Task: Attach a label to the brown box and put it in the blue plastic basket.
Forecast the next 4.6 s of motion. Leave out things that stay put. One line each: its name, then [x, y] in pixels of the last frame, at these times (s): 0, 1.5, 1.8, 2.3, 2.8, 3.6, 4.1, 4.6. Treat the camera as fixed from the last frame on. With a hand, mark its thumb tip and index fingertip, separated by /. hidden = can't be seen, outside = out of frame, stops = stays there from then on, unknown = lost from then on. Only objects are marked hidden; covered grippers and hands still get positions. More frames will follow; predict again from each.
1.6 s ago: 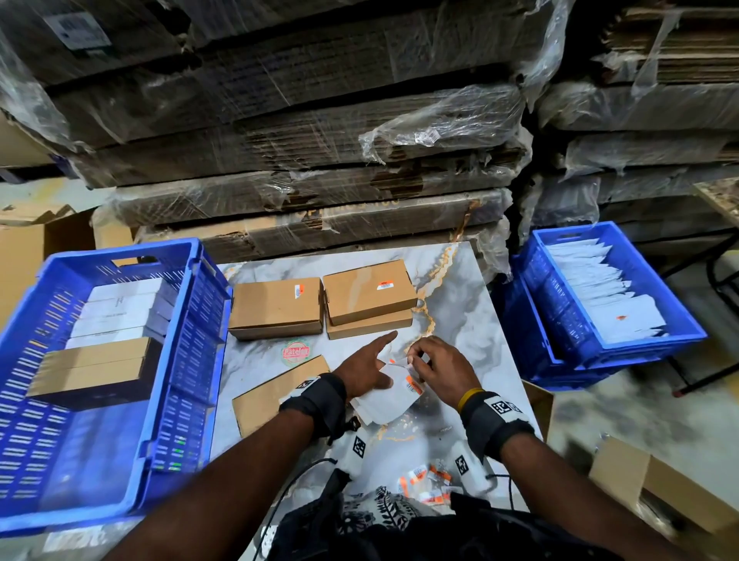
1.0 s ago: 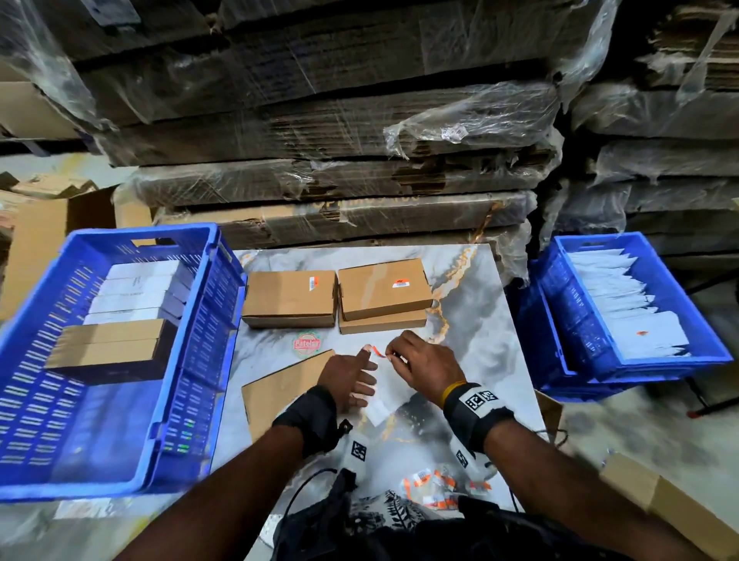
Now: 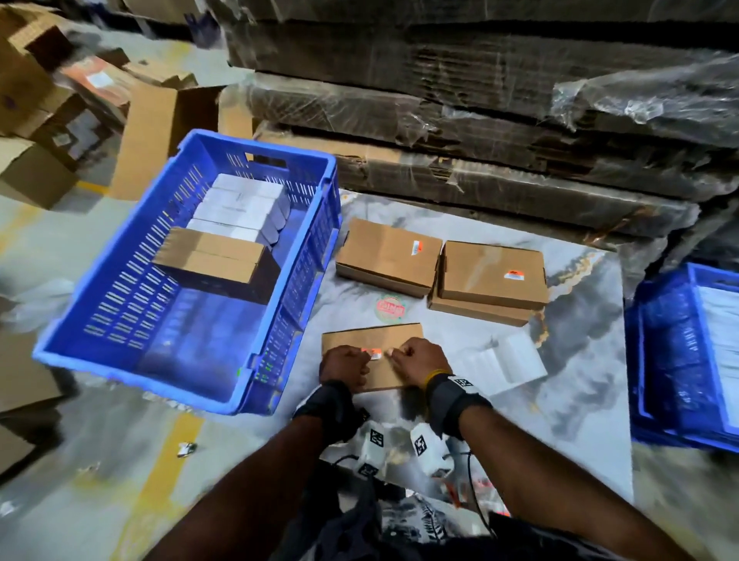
brown cardboard box: [373, 356] [374, 356] [376, 357] [384, 333] [283, 271] [190, 282] [202, 278] [201, 285]
small orange and white label: [372, 353] [370, 355] [369, 354] [378, 333] [265, 269] [173, 294] hidden hidden
left hand: [369, 355]/[367, 360] [362, 352]/[353, 360] [342, 358]/[332, 347] [362, 346]/[341, 304] [241, 286]/[200, 212] [160, 273]/[155, 272] [156, 285]/[162, 276] [163, 285]/[168, 276]
right hand: [387, 350]/[399, 358] [381, 348]/[400, 353] [407, 353]/[426, 338] [412, 347]/[445, 304] [314, 284]/[363, 200] [203, 285]/[244, 266] [214, 297]/[239, 280] [207, 293]/[234, 271]

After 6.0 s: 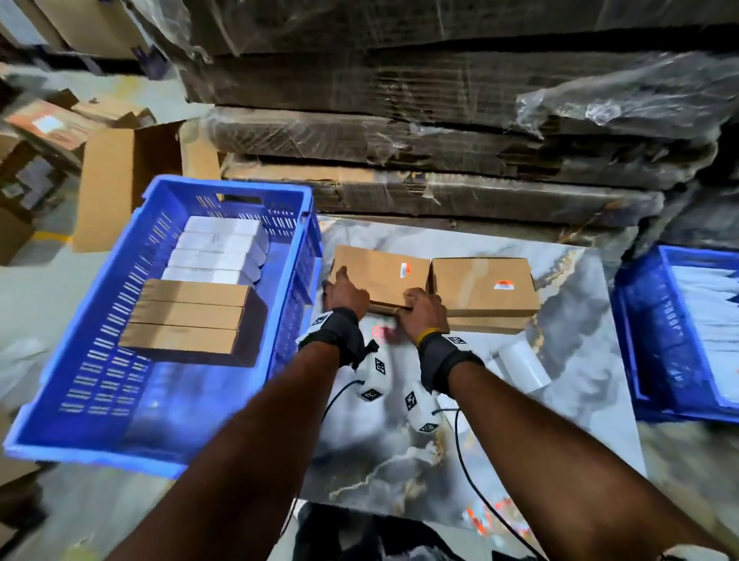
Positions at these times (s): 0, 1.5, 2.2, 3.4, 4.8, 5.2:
brown cardboard box: [380, 276] [357, 389] [381, 419] stops
small orange and white label: [405, 270] [351, 369] [382, 382] stops
left hand: [359, 293]/[340, 268] [344, 413]/[333, 361] [374, 425]/[367, 369] stops
right hand: [397, 311]/[406, 294] [373, 400]/[376, 379] [390, 390]/[382, 372] [390, 388]/[382, 372] [386, 375]/[382, 363] [384, 368]/[384, 369]

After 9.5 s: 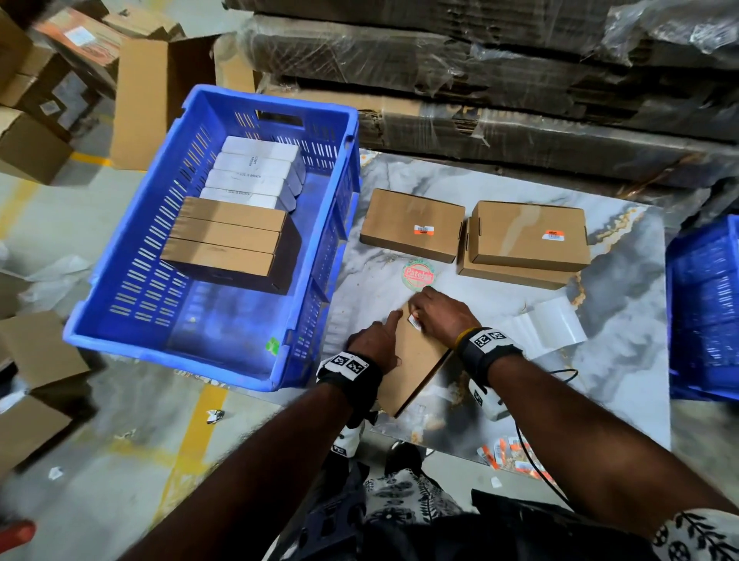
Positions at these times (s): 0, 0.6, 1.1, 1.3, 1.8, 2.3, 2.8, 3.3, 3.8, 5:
brown cardboard box: [412, 356] [413, 358] [414, 361] [414, 360] [419, 362] [436, 349] [434, 358] stops
white sheet of orange labels: [540, 330] [540, 330] [540, 330] [540, 330] [540, 330] [540, 330] [542, 344] [570, 338] [567, 333] [564, 353]
small orange and white label: [415, 323] [426, 321] [496, 418] [488, 433] [491, 431] stops
left hand: [400, 360]/[397, 308] [400, 361]/[397, 307] [426, 368]/[438, 336] [425, 377]/[437, 349] [420, 383]/[436, 350] [466, 365]/[466, 335] [523, 338]/[505, 304] [550, 315]/[545, 307] [542, 311]/[542, 274] [554, 308]/[551, 311]
right hand: [419, 313]/[417, 313] [434, 313]/[431, 314] [496, 412]/[509, 420] [494, 433]/[496, 435] [491, 429]/[497, 420] [536, 373]/[532, 375] [569, 318]/[567, 330] [552, 350]/[564, 318] [551, 318]/[563, 291] [557, 323]/[564, 306]

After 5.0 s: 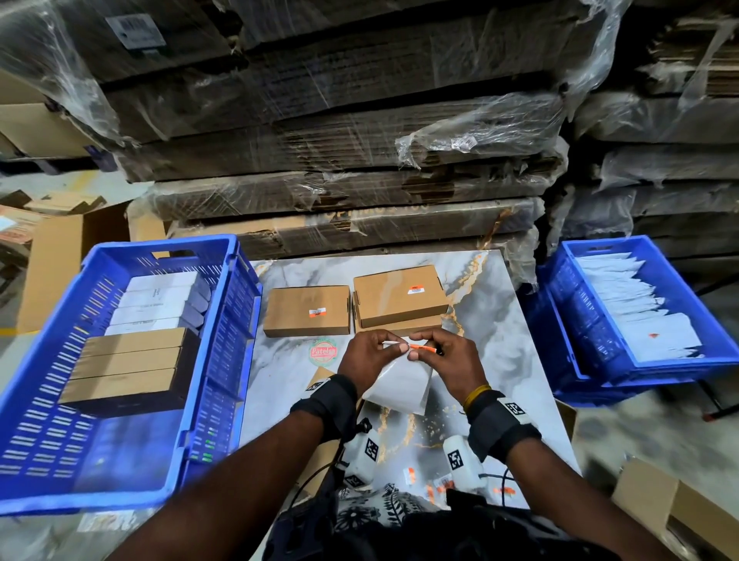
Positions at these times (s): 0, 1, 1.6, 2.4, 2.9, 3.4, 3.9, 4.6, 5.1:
brown cardboard box: [322, 416] [322, 416] [322, 416] [322, 416] [322, 416] [322, 416] [304, 424] stops
white sheet of orange labels: [402, 375] [406, 381] [415, 389] [408, 383] [388, 387] stops
small orange and white label: [420, 348] [420, 354] [427, 359] [440, 340] [380, 379] [317, 416] stops
left hand: [405, 344]/[405, 347] [407, 346]/[407, 352] [416, 347]/[417, 349] [402, 352]/[402, 346] [353, 369]/[359, 363] [298, 411]/[302, 413] [312, 408]/[306, 416] [308, 405]/[301, 406] [315, 406]/[300, 406]
right hand: [412, 355]/[412, 340] [423, 354]/[421, 344] [428, 358]/[426, 356] [445, 338]/[443, 337] [382, 381]/[371, 370] [324, 401]/[308, 383] [320, 415]/[309, 376] [315, 413]/[311, 375] [323, 410]/[322, 364]

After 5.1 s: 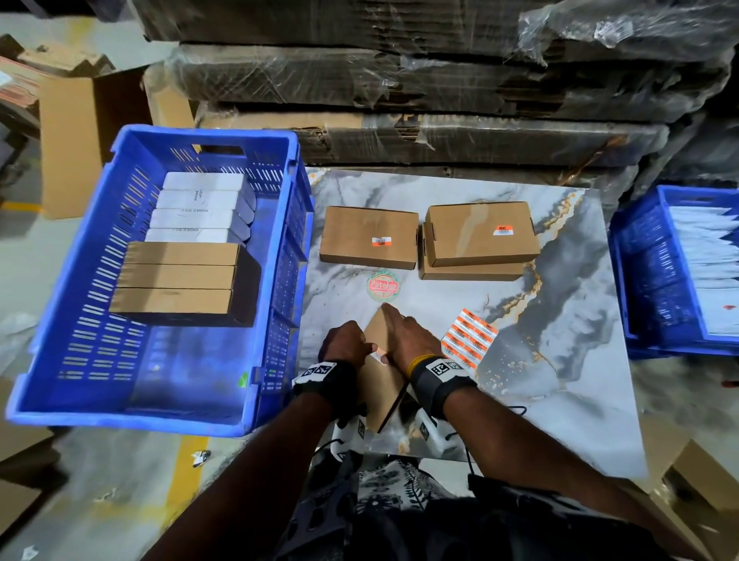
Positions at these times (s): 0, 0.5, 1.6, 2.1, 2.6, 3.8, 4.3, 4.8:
brown cardboard box: [381, 370] [384, 364] [385, 305] [199, 249] [162, 341] [163, 330] stops
small orange and white label: [379, 355] [379, 356] [374, 294] [165, 258] [138, 362] hidden hidden hidden
left hand: [377, 346]/[362, 344] [355, 336]/[355, 331] [369, 317]/[352, 307] [187, 292]/[172, 276] [51, 375]/[27, 350] [96, 358]/[102, 337] [250, 276]/[255, 271] [436, 263]/[427, 249]
right hand: [386, 351]/[387, 302] [413, 349]/[426, 341] [405, 306]/[411, 270] [208, 259]/[180, 187] [155, 333]/[124, 305] [139, 342]/[140, 312] [272, 260]/[272, 248] [455, 256]/[467, 233]

